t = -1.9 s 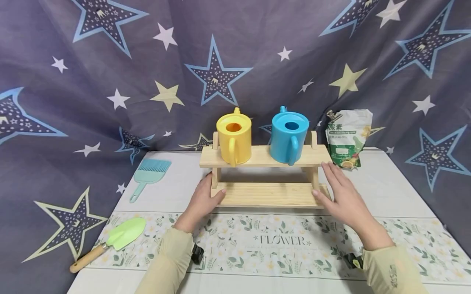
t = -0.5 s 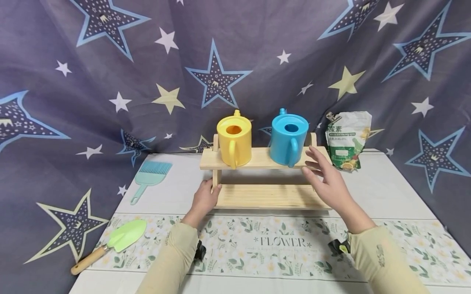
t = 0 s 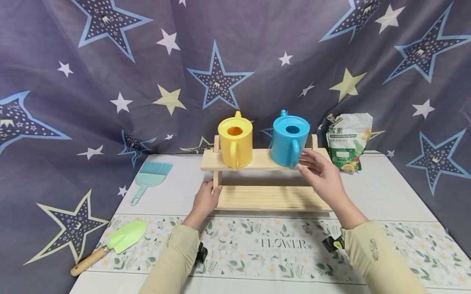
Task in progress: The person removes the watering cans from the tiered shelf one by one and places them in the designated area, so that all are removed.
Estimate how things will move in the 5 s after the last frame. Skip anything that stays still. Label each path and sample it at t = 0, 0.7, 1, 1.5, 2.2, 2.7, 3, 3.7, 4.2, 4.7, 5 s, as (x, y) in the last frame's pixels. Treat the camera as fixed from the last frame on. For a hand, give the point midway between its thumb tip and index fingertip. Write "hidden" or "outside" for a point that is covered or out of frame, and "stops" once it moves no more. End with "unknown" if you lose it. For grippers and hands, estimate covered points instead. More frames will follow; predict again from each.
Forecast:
blue watering can: (289, 140) (290, 141) (290, 141) (290, 141) (292, 141) (295, 142) (298, 142) (311, 143) (320, 144) (330, 145) (337, 148)
right hand: (295, 156) (288, 157) (288, 156) (289, 157) (295, 155) (298, 156) (302, 157) (317, 158) (327, 161) (338, 163) (344, 165)

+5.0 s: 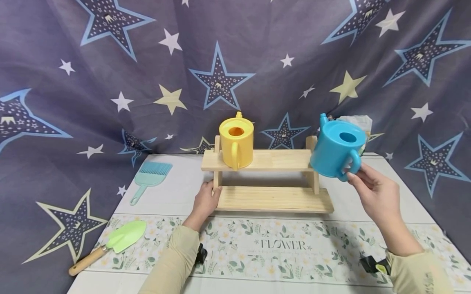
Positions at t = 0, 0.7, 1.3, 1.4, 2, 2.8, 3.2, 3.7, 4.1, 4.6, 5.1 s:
blue watering can: (337, 149) (350, 156) (360, 160) (362, 161) (366, 167) (372, 174) (373, 178) (367, 182) (364, 185) (361, 190) (359, 195)
right hand: (344, 166) (360, 174) (371, 180) (373, 181) (377, 187) (383, 193) (385, 196) (379, 200) (375, 202) (371, 206) (368, 210)

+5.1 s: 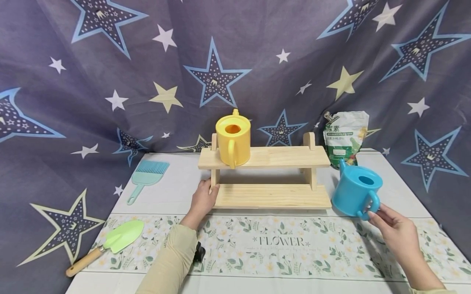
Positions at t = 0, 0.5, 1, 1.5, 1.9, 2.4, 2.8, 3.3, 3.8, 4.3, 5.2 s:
right hand: (366, 206) (364, 207) (360, 212) (360, 216) (360, 216) (374, 205) (374, 197) (346, 191) (327, 184) (315, 181) (292, 177)

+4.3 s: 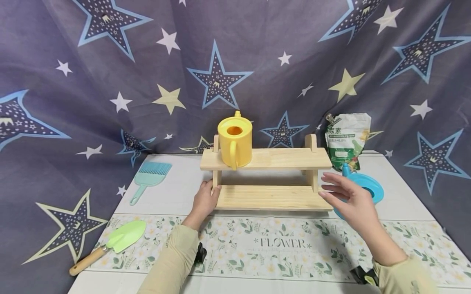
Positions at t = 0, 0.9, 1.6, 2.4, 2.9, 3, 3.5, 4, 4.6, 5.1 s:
right hand: (316, 182) (293, 178) (280, 171) (259, 167) (247, 164) (245, 164) (235, 163) (230, 162) stops

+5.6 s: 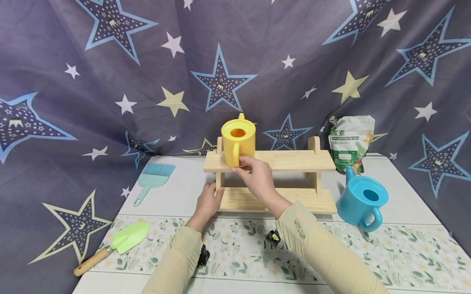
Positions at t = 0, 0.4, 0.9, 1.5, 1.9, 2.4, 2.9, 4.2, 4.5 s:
yellow watering can: (238, 143) (239, 143) (239, 144) (240, 144) (242, 145) (250, 144) (263, 145) (303, 150) (312, 151)
right hand: (229, 165) (229, 164) (234, 165) (242, 161) (246, 159) (255, 160) (269, 162) (309, 167) (319, 169)

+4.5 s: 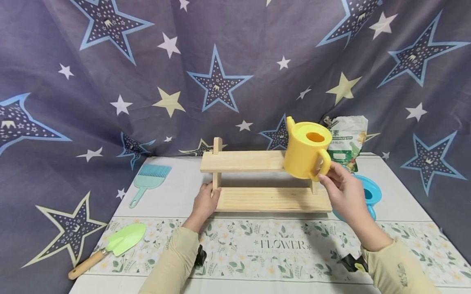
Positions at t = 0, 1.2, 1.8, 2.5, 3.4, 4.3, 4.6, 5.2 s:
yellow watering can: (307, 150) (335, 156) (349, 158) (360, 159) (386, 159) (405, 163) (414, 165) (416, 171)
right hand: (314, 168) (342, 175) (356, 178) (368, 179) (395, 179) (417, 183) (423, 184) (427, 191)

